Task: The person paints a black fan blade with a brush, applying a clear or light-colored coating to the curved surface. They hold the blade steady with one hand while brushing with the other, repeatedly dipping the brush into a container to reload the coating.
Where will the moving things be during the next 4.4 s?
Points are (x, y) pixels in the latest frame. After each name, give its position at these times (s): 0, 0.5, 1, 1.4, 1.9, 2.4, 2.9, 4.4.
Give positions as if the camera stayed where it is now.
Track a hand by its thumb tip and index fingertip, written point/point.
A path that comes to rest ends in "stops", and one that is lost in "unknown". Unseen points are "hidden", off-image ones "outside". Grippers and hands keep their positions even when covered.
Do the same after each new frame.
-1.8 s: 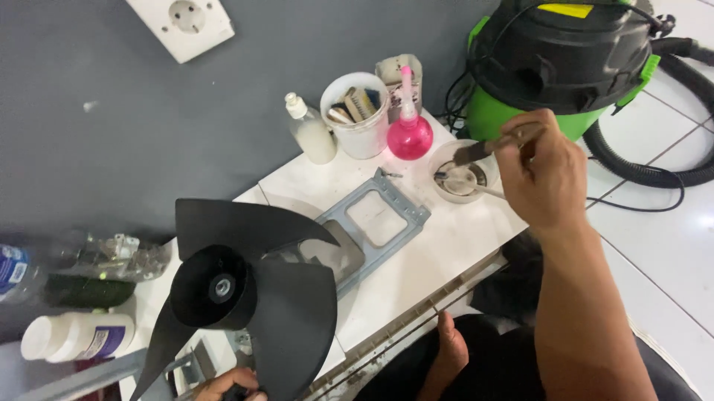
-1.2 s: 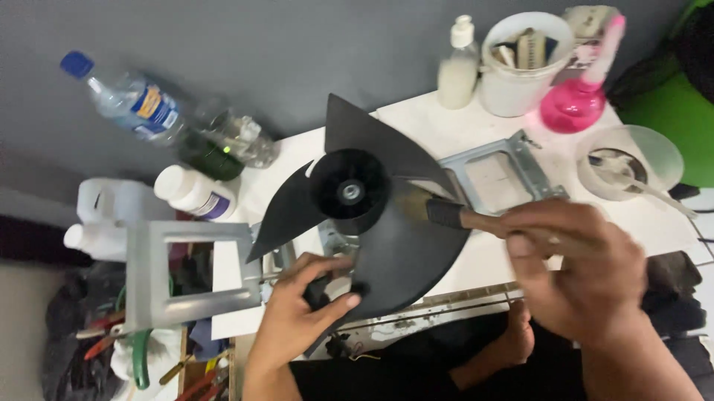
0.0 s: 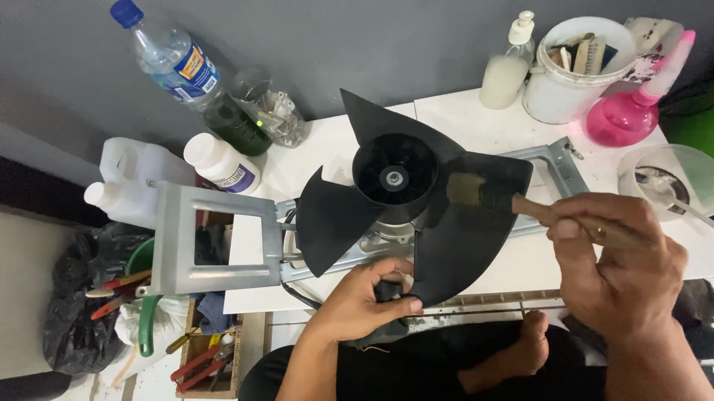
wooden-handled paintbrush: (540, 212) (534, 216) (538, 208) (516, 261) (501, 251) (490, 264) (479, 293) (554, 226)
small black rag: (387, 299) (375, 298) (371, 298) (368, 295) (369, 296) (370, 299) (369, 300) (356, 300)
left hand: (419, 305)/(419, 276) (400, 307)/(402, 278) (399, 305)/(400, 284) (397, 306)/(393, 289) (394, 306)/(394, 289) (393, 311)/(403, 287) (391, 315)/(403, 293) (380, 307)/(390, 289)
right hand: (567, 218)/(557, 216) (555, 222)/(540, 221) (556, 218)/(539, 211) (532, 269)/(518, 255) (515, 261)/(501, 247) (507, 266)/(491, 258) (483, 302)/(469, 292) (593, 232)/(588, 271)

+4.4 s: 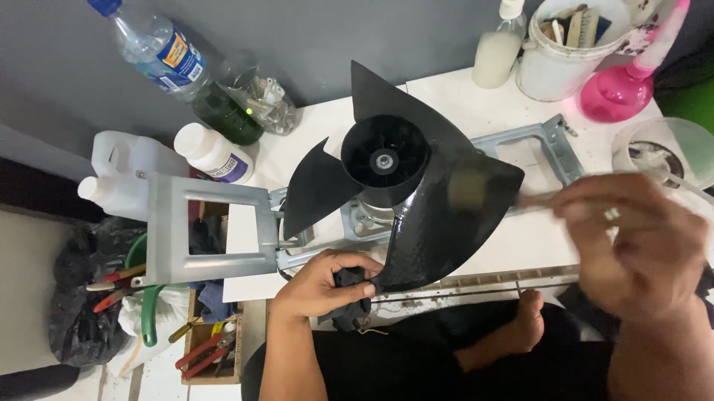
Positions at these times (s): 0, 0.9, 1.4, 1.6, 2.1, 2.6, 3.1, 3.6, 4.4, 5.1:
wooden-handled paintbrush: (541, 200) (548, 188) (521, 197) (516, 206) (467, 256) (431, 295) (483, 265) (501, 262) (530, 192) (501, 228)
left hand: (374, 289)/(384, 272) (368, 288)/(376, 271) (364, 287)/(372, 270) (360, 284)/(368, 267) (382, 294)/(393, 271) (375, 297)/(390, 275) (380, 301)/(395, 273) (377, 290)/(382, 271) (371, 289)/(377, 271) (370, 288)/(373, 270)
right hand: (579, 205)/(575, 244) (578, 188)/(569, 186) (529, 209)/(524, 191) (523, 218)/(517, 205) (478, 264)/(472, 254) (438, 310)/(425, 296) (496, 272)/(472, 262) (514, 264)/(491, 258) (571, 182)/(542, 195) (514, 242)/(576, 293)

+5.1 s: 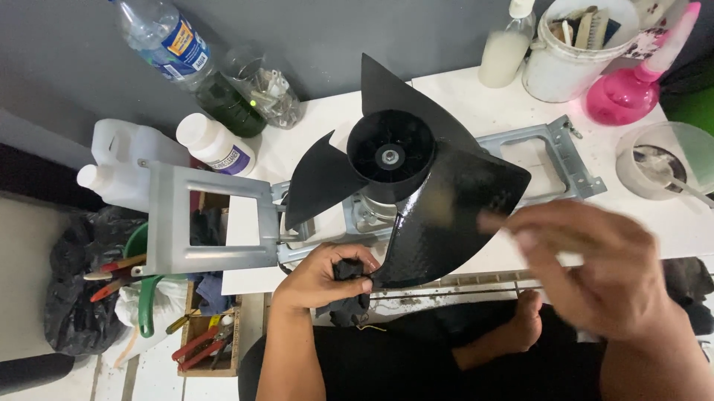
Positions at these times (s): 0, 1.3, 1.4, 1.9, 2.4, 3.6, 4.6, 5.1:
wooden-handled paintbrush: (508, 226) (550, 214) (535, 204) (531, 177) (489, 227) (523, 189) (552, 217) (573, 197)
small black rag: (349, 274) (316, 263) (309, 260) (303, 274) (297, 263) (294, 261) stops
left hand: (371, 285)/(375, 267) (409, 288)/(399, 254) (378, 275)/(386, 253) (315, 249)/(323, 237) (303, 240)/(313, 226) (301, 235)/(308, 226) stops
right hand: (521, 241)/(582, 294) (612, 227)/(587, 210) (582, 211)/(550, 202) (564, 179)/(542, 201) (505, 234)/(487, 222) (544, 196)/(526, 196) (582, 235)/(565, 215) (609, 192)/(596, 196)

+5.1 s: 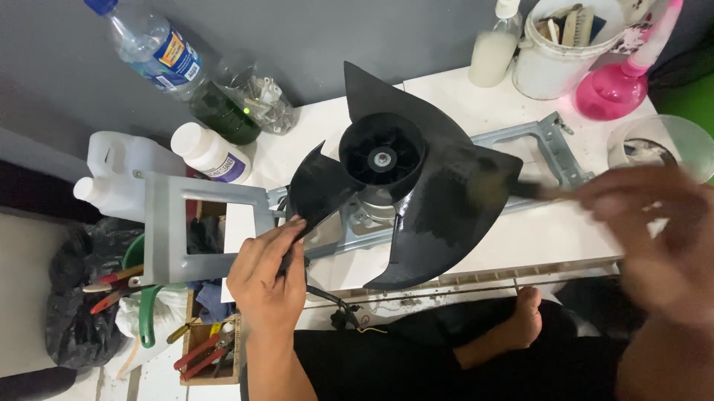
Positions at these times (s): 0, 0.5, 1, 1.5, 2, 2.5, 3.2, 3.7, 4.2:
wooden-handled paintbrush: (563, 194) (582, 207) (593, 167) (558, 227) (487, 234) (447, 286) (523, 249) (491, 259) (484, 265)
small black rag: (286, 263) (284, 264) (285, 265) (285, 261) (292, 266) (277, 242) (270, 239) (268, 267) (370, 279)
left hand: (295, 238)/(298, 229) (291, 237)/(297, 228) (292, 238)/(298, 230) (292, 236)/(299, 226) (296, 239)/(306, 230) (305, 247)/(316, 236) (299, 241)/(306, 232) (290, 233)/(249, 244) (414, 296)/(390, 231)
right hand: (597, 188)/(586, 192) (630, 211)/(612, 206) (653, 169)/(618, 180) (590, 236)/(560, 227) (511, 246)/(549, 258) (450, 299)/(435, 284) (541, 250)/(519, 243) (499, 266)/(470, 254) (494, 268)/(479, 263)

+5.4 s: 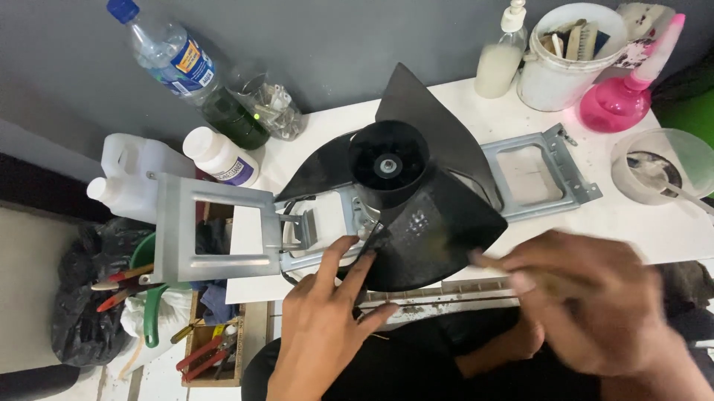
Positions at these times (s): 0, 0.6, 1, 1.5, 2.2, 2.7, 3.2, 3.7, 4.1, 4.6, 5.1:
wooden-handled paintbrush: (502, 267) (559, 193) (501, 198) (514, 194) (507, 196) (533, 204) (541, 209) (562, 217) (583, 207) (585, 208) (524, 235)
left hand: (392, 302)/(368, 255) (383, 293)/(357, 256) (359, 270)/(360, 243) (310, 249)/(326, 225) (306, 243)/(323, 226) (302, 242)/(320, 224) (304, 244)/(320, 225) (302, 246)/(318, 225) (305, 244)/(317, 225) stops
right hand: (518, 274)/(493, 256) (606, 202)/(575, 185) (526, 198)/(513, 191) (536, 200)/(524, 198) (562, 236)/(533, 205) (567, 205)/(550, 211) (573, 215)/(555, 212) (596, 220)/(575, 220) (626, 218)/(610, 204) (624, 212)/(605, 205) (553, 237)/(533, 234)

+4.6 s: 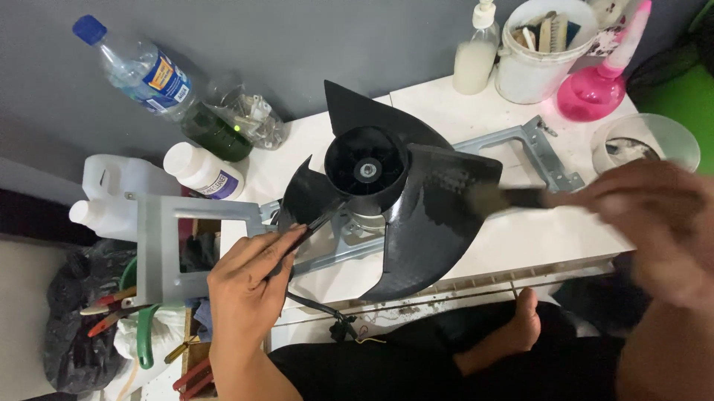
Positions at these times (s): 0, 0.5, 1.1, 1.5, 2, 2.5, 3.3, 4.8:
wooden-handled paintbrush: (567, 199) (508, 230) (467, 241) (475, 251) (512, 238) (505, 252) (501, 208) (483, 195)
left hand: (288, 250)/(300, 231) (291, 248)/(305, 230) (303, 261)/(321, 240) (304, 260)/(323, 240) (306, 261)/(325, 240) (302, 258)/(321, 239) (290, 252)/(305, 225) (283, 252)/(298, 223)
right hand: (604, 201)/(586, 196) (535, 231)/(516, 228) (479, 246)/(463, 237) (478, 254)/(467, 248) (527, 231)/(510, 234) (517, 257)/(489, 250) (516, 202)/(515, 229) (490, 203)/(487, 200)

